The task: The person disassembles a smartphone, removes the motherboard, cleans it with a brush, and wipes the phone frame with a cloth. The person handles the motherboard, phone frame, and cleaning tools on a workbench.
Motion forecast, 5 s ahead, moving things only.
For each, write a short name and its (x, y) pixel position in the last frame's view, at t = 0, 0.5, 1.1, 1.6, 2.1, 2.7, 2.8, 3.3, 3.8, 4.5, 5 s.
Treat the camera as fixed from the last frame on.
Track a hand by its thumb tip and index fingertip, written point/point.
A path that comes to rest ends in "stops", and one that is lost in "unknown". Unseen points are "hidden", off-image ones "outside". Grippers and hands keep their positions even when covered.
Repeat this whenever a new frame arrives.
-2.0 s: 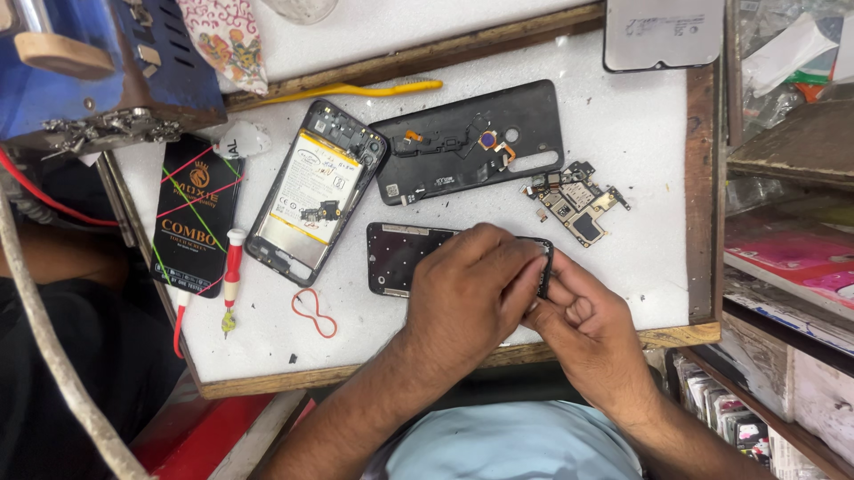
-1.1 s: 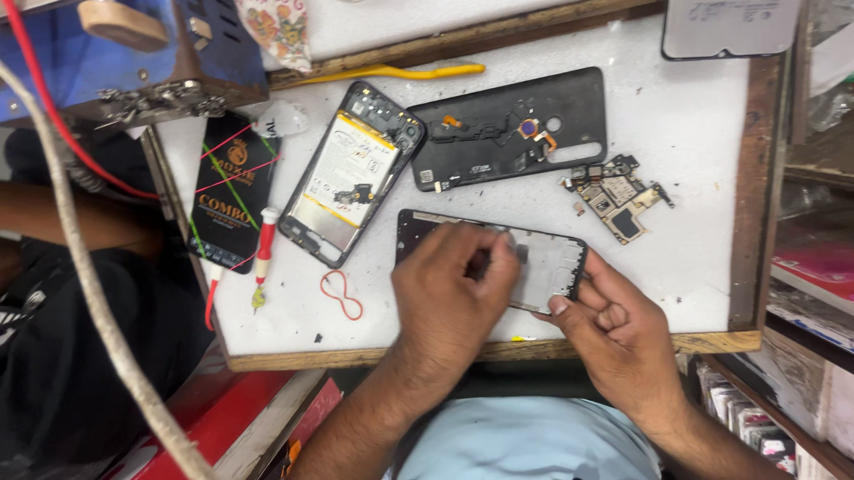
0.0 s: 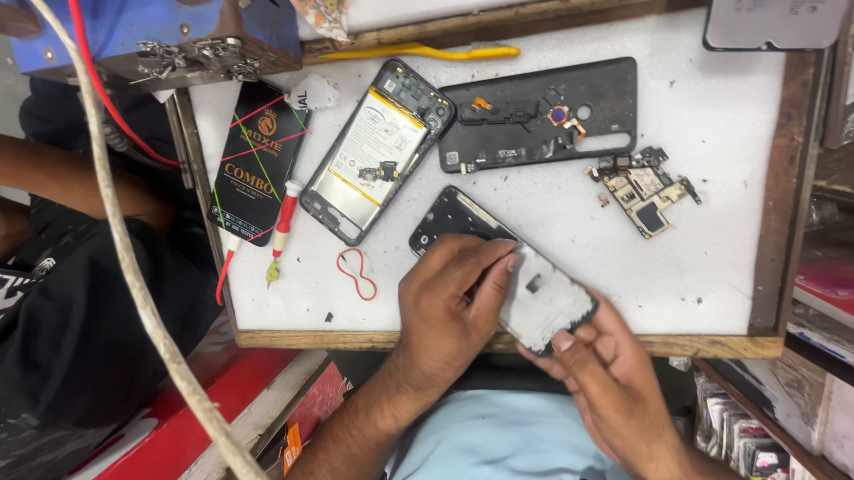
black and silver phone frame plate: (504, 271) (501, 275) (500, 277) (492, 266) (489, 272) (485, 282) stops
left hand: (510, 262)/(505, 245) (512, 263)/(506, 248) (515, 257)/(508, 247) (557, 297)/(552, 278) (540, 283)/(530, 284) (546, 312)/(539, 298) (550, 318)/(546, 303) (573, 324)/(569, 305) (577, 315)/(566, 302) (473, 239)/(465, 231) (477, 239)/(470, 238)
right hand: (558, 332)/(553, 280) (551, 337)/(535, 311) (548, 336)/(530, 313) (544, 334)/(534, 316) (537, 339)/(533, 321) (542, 347)/(528, 328) (546, 343)/(531, 323) (547, 347)/(536, 337) (543, 348)/(536, 342) (539, 343)/(530, 317) (538, 343)/(532, 332)

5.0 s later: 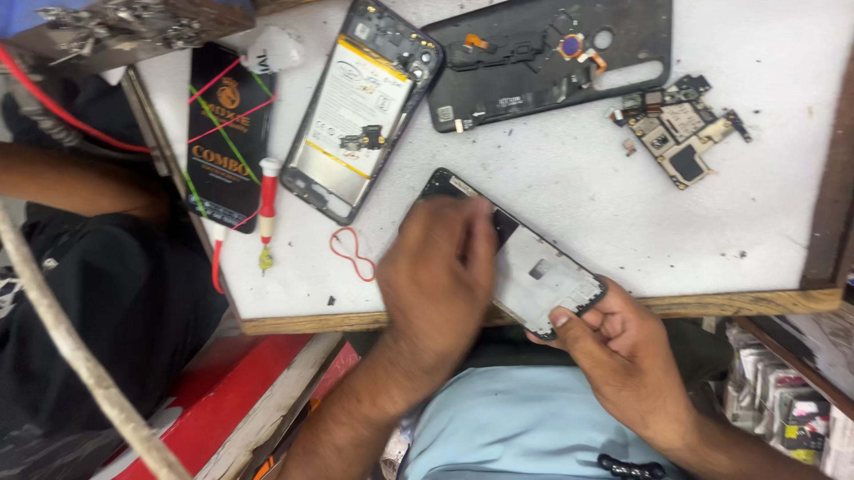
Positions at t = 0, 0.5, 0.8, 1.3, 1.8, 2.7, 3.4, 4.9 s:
black and silver phone frame plate: (503, 253) (499, 252) (531, 253) (517, 291) (531, 281) (518, 210) (515, 212) (515, 220)
left hand: (484, 211)/(475, 211) (604, 309)/(595, 294) (416, 294)/(414, 283) (493, 331)/(494, 323) (495, 303)/(483, 316) (578, 184)/(572, 156) (618, 203)/(613, 182) (625, 228)/(619, 209)
right hand: (560, 317)/(552, 304) (561, 324)/(568, 315) (611, 324)/(596, 265) (598, 355)/(591, 293) (587, 339)/(584, 292) (572, 226)/(565, 190) (575, 234)/(576, 199) (587, 241)/(584, 199)

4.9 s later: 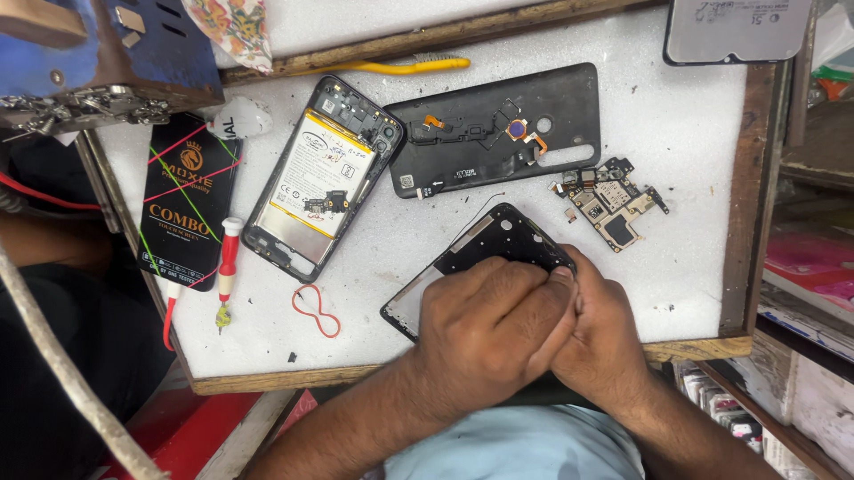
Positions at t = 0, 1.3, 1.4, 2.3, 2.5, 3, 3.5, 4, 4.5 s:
black and silver phone frame plate: (474, 277) (480, 270) (481, 270) (479, 274) (482, 277) (496, 282) stops
left hand: (568, 298)/(562, 282) (544, 267)/(541, 254) (547, 268)/(543, 256) (563, 298)/(550, 295) (537, 314)/(532, 304) (502, 268)/(502, 245) (523, 250)/(515, 229) (517, 255)/(516, 233) (505, 245)/(503, 222)
right hand: (539, 297)/(535, 258) (528, 295)/(536, 273) (529, 293)/(535, 271) (528, 300)/(543, 263) (532, 300)/(535, 274) (543, 281)/(531, 234) (542, 280)/(531, 229) (542, 287)/(535, 234) (544, 288)/(536, 236)

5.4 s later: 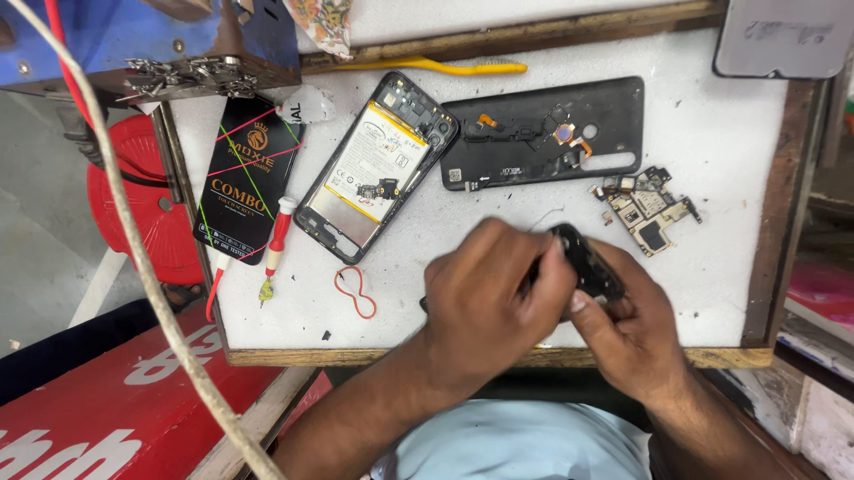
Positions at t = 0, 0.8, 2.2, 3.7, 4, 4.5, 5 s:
black and silver phone frame plate: (527, 287) (501, 285) (503, 286) (510, 279) (496, 313) (496, 311) (487, 313)
left hand: (557, 250)/(550, 247) (592, 304)/(589, 287) (594, 297)/(597, 278) (418, 244)/(410, 249) (406, 270)/(399, 256) (408, 271)/(398, 254) (418, 263)/(406, 253)
right hand: (577, 301)/(575, 254) (578, 304)/(554, 273) (568, 315)/(559, 276) (566, 306)/(565, 266) (559, 348)/(546, 304) (558, 344)/(542, 318) (540, 349)/(526, 324)

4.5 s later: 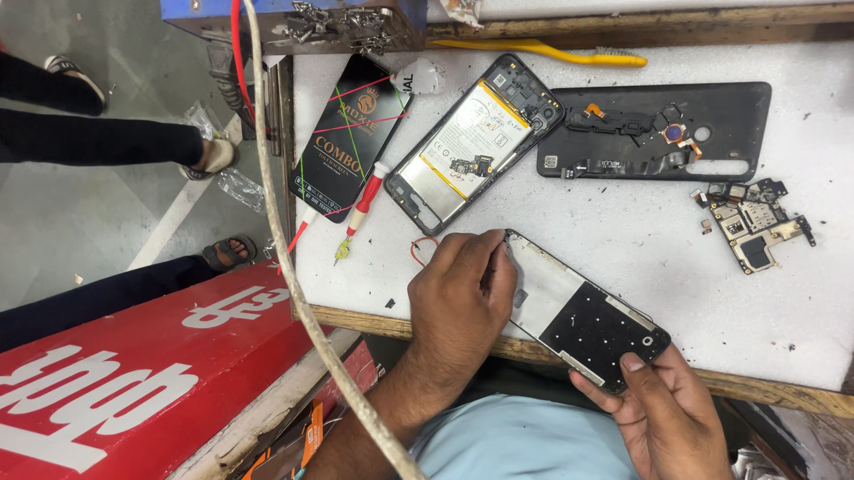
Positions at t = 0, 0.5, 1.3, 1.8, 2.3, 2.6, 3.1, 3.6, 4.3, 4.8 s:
left hand: (504, 250)/(498, 231) (517, 244)/(508, 231) (507, 240)/(500, 230) (523, 243)/(516, 231) (543, 265)/(538, 251) (513, 253)/(506, 236) (514, 239)/(506, 230) (515, 237)/(509, 226) (519, 238)/(511, 228) (556, 265)/(550, 259)
right hand: (633, 355)/(615, 327) (613, 356)/(599, 329) stops

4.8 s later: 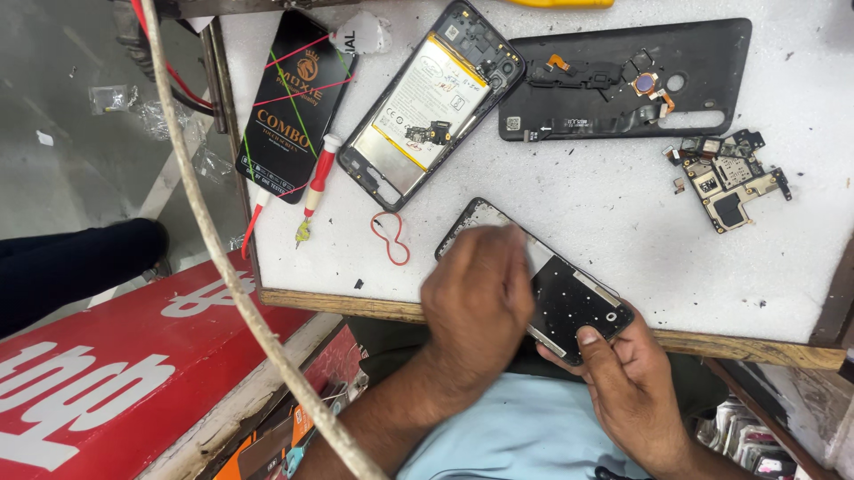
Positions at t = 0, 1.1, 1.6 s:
left hand: (519, 239)/(512, 233) (468, 226)/(462, 207) (477, 215)/(469, 200)

